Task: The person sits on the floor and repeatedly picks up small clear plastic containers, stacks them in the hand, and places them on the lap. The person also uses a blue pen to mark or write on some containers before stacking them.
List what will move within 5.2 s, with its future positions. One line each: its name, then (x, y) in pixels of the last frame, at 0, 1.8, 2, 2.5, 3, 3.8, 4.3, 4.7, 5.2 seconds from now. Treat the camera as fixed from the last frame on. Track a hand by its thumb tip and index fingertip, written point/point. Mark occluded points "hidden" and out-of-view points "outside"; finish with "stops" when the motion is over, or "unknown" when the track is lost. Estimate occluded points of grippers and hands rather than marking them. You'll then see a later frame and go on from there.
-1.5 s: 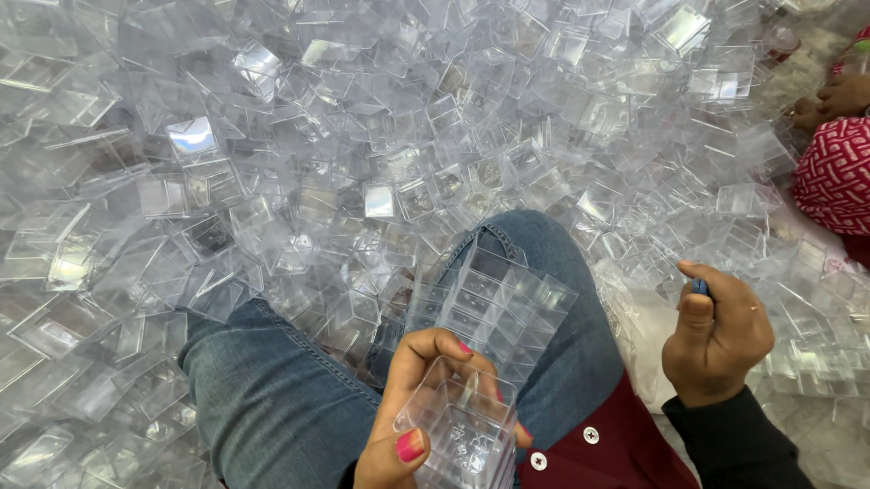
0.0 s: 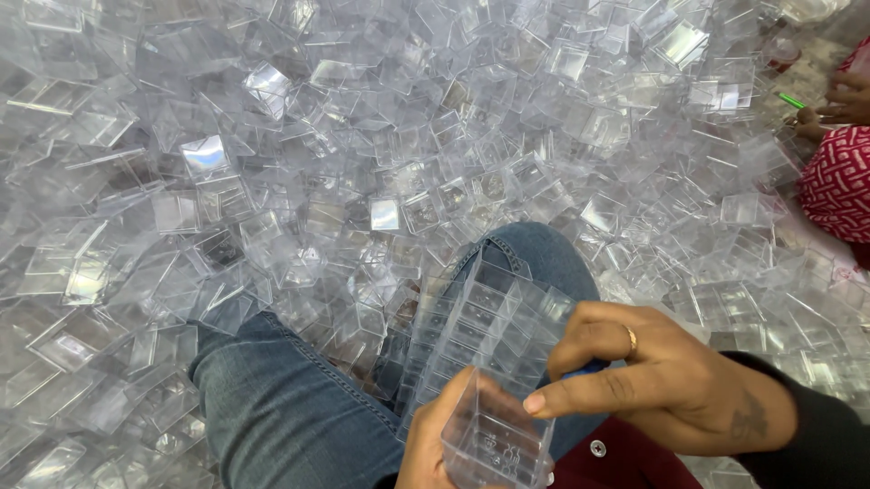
stack of clear plastic containers: (495, 437) (462, 417) (470, 428) (503, 456) (469, 449) (465, 443) (471, 437) (436, 445) (433, 453)
blue pen-like tool: (585, 369) hidden (495, 415) (557, 244) (509, 245) (489, 246) (508, 244) (569, 218) (629, 222)
left hand: (515, 446)/(511, 404) (478, 465)/(482, 395) outside/(499, 369) outside/(563, 373) outside/(530, 375) outside/(516, 378) (509, 486)/(510, 394) (473, 472)/(468, 399) (400, 438)/(450, 399)

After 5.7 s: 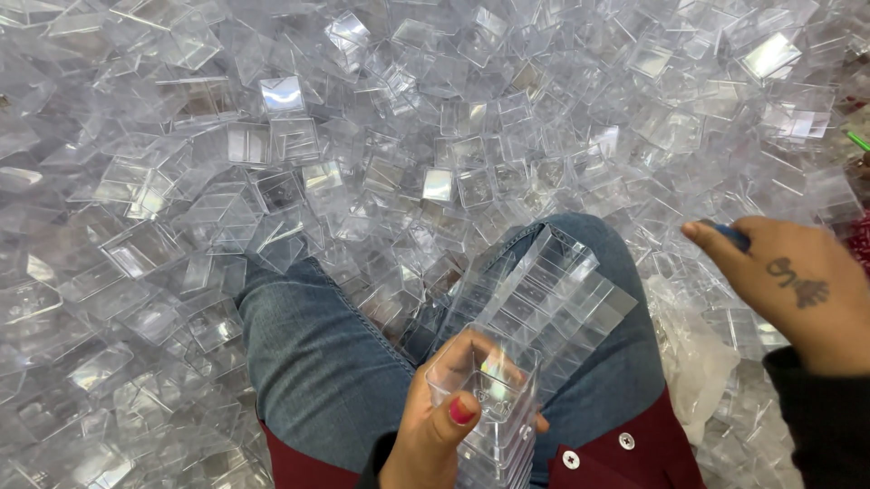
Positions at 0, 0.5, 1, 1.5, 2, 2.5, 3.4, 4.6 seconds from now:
stack of clear plastic containers: (492, 414) (507, 412) (500, 403) (495, 409) (477, 427) (474, 415) (465, 445) outside
blue pen-like tool: (729, 236) (605, 467) (607, 446) (608, 424) (541, 370) (565, 393) (623, 447) outside
left hand: (470, 397)/(506, 372) (505, 397)/(525, 369) (492, 385)/(518, 365) (484, 383)/(511, 364) (467, 471)/(475, 390) (396, 437)/(469, 371) (401, 445)/(487, 398) outside/(570, 481)
right hand: (692, 245)/(738, 287) (556, 460)/(556, 364) (531, 471)/(541, 372) (610, 454)/(563, 354) (559, 371)/(542, 408) (542, 455)/(530, 438) (644, 458)/(591, 457) outside/(606, 461)

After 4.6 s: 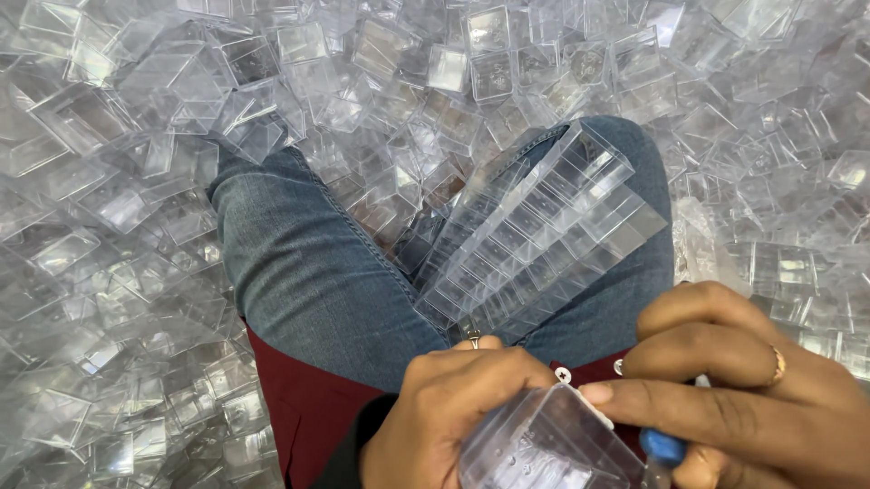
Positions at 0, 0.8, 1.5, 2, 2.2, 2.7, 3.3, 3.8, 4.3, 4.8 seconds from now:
stack of clear plastic containers: (546, 448) (550, 472) (555, 470) (559, 472) (558, 473) (552, 473) outside outside outside outside
blue pen-like tool: (662, 446) (633, 469) (616, 448) (616, 440) (616, 442) (606, 441) (645, 465) (615, 471) (615, 477) (610, 476)
left hand: (569, 436)/(551, 409) (550, 470)/(556, 421) (568, 454)/(554, 417) (566, 460)/(553, 417) (565, 463)/(555, 427) (558, 460)/(543, 436) outside outside outside outside
right hand: (673, 477)/(595, 393) (653, 478)/(566, 422) (643, 466)/(558, 419) (652, 450)/(564, 424) (646, 449)/(564, 431) (641, 449)/(562, 433) outside/(595, 482) outside outside outside

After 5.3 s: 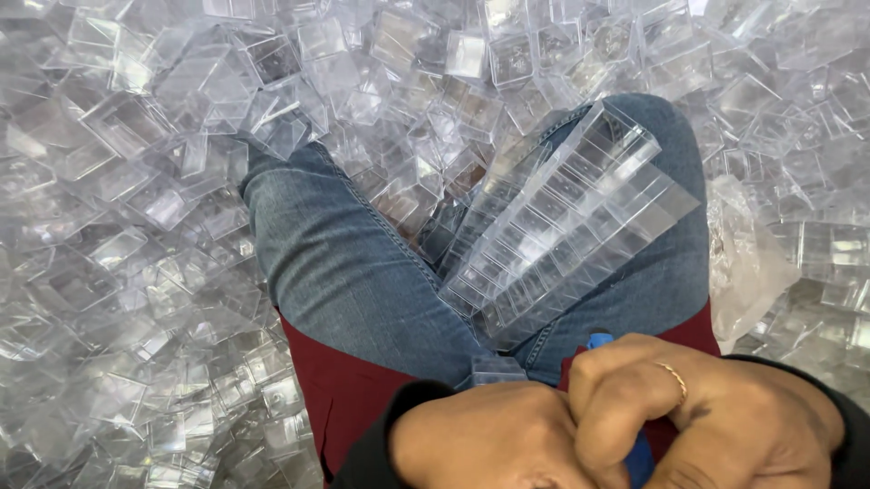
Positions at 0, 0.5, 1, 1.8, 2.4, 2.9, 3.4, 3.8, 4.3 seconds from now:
blue pen-like tool: (636, 451) (644, 450) (635, 447) (610, 340) (614, 344) (617, 348) (615, 350) (615, 356) (622, 345)
left hand: outside outside outside/(565, 486) (560, 460)/(591, 436) (590, 453)/(597, 426) (586, 452)/(585, 441) (559, 435)/(551, 436) (553, 437)/(542, 441) unknown
right hand: outside outside outside (587, 448)/(569, 452) (611, 457)/(603, 463) (564, 436)/(591, 442) (570, 438)/(609, 432) (575, 439)/(608, 435) (581, 432)/(593, 426)

